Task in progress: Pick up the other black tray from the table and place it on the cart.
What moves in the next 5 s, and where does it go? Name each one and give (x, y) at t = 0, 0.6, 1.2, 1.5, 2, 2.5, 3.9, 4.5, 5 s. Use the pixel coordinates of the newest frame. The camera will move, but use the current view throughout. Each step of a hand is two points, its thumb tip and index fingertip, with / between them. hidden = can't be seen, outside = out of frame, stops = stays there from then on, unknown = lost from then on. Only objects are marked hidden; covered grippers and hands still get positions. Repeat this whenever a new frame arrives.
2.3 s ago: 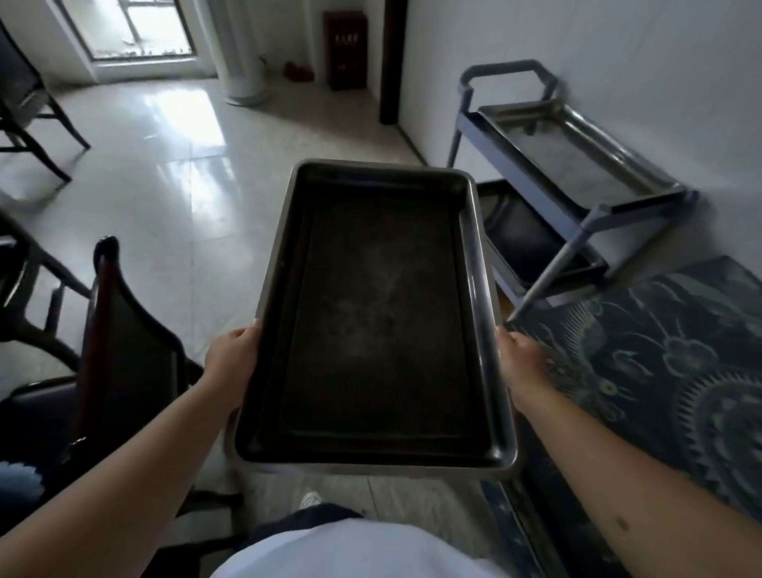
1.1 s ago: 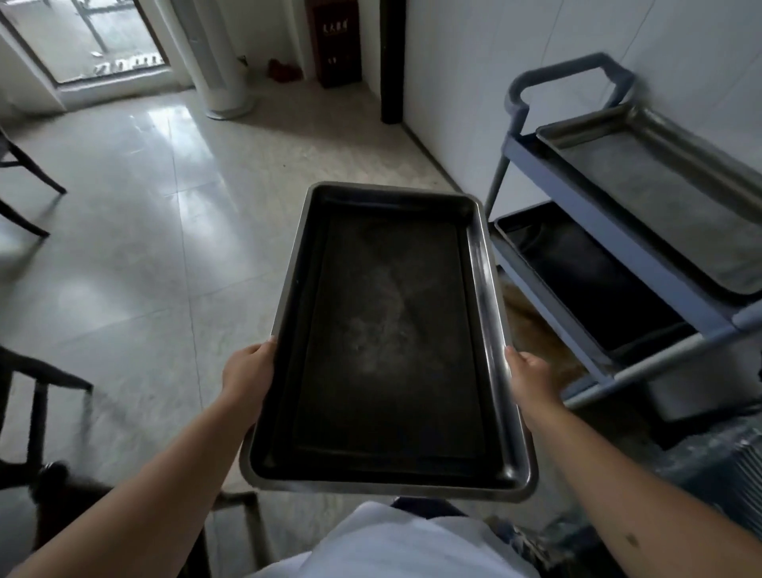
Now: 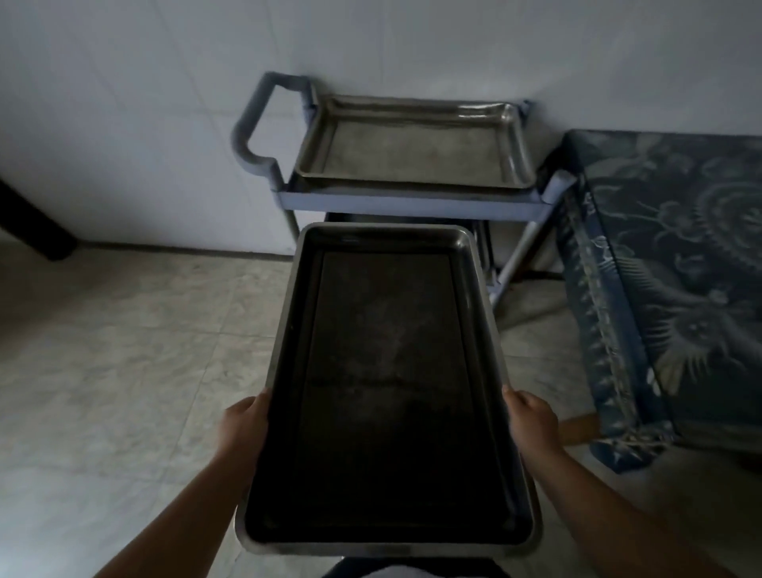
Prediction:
black metal tray: (387, 379) (419, 381) (404, 372) (394, 350) (389, 332) (386, 318) (396, 319) (394, 313) (397, 298)
left hand: (272, 388)/(282, 418) (317, 389)/(324, 420) (323, 386)/(325, 408) (327, 363)/(326, 382) (339, 340)/(340, 352) (346, 322)/(348, 331) (366, 335)/(373, 336) (384, 338)/(390, 338) (396, 322)/(394, 328)
right hand: (505, 384)/(508, 418) (520, 398)/(516, 422) (486, 402)/(482, 422) (462, 373)/(461, 389) (441, 339)/(441, 351) (437, 323)/(434, 330) (459, 339)/(456, 343) (449, 330)/(447, 334) (456, 324)/(462, 321)

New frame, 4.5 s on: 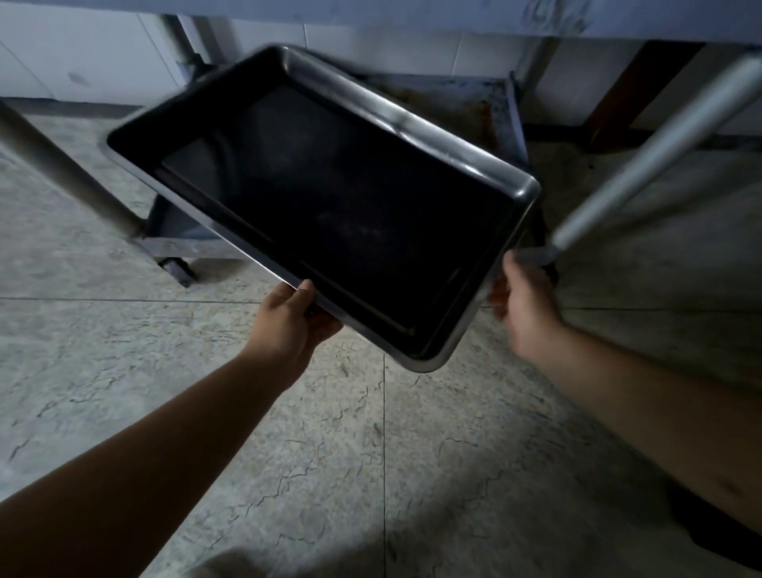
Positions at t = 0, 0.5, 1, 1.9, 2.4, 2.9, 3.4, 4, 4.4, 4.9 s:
black metal tray: (333, 203) (344, 162) (349, 148) (348, 136) (331, 118) stops
left hand: (307, 285)/(327, 282) (340, 232)/(338, 252) (368, 225)/(349, 228) (383, 233)/(370, 195) (348, 265)/(292, 162) unknown
right hand: (506, 251)/(493, 264) (514, 234)/(522, 229) (484, 224)/(496, 209) (430, 228)/(459, 198) (393, 328)/(447, 217) unknown

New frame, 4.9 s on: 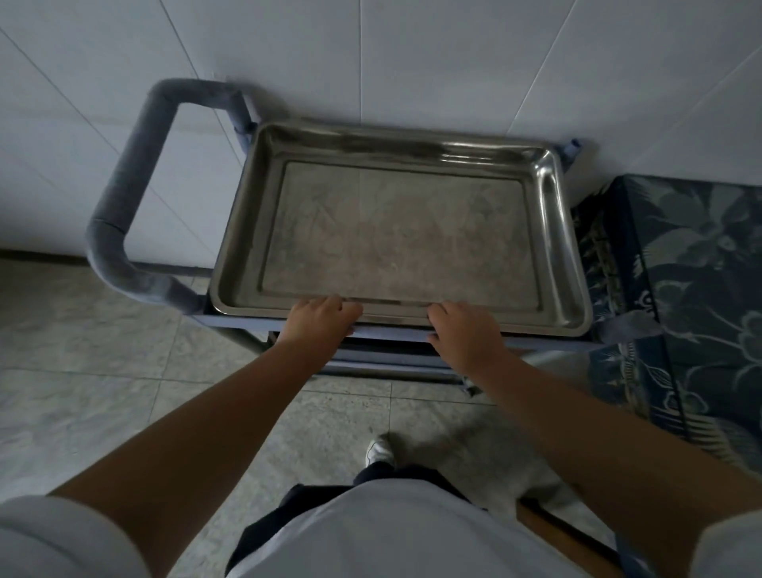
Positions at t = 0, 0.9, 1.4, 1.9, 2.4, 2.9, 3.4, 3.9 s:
silver steel tray: (399, 232) (386, 265) (386, 265) hidden hidden hidden hidden hidden
black metal tray: (387, 347) (387, 347) (387, 347) (387, 347) (369, 339) (374, 344) (374, 344) hidden
left hand: (349, 326)/(349, 312) (316, 473)/(313, 393) (331, 451)/(322, 384) (352, 377)/(345, 336) (350, 365)/(339, 345) (352, 364)/(336, 356) (357, 420)/(334, 382) (359, 400)/(350, 363)
right hand: (437, 340)/(444, 333) (369, 514)/(400, 429) (376, 465)/(403, 401) (396, 379)/(405, 342) (392, 371)/(402, 354) (393, 368)/(400, 364) (382, 424)/(390, 392) (382, 400)/(392, 370)

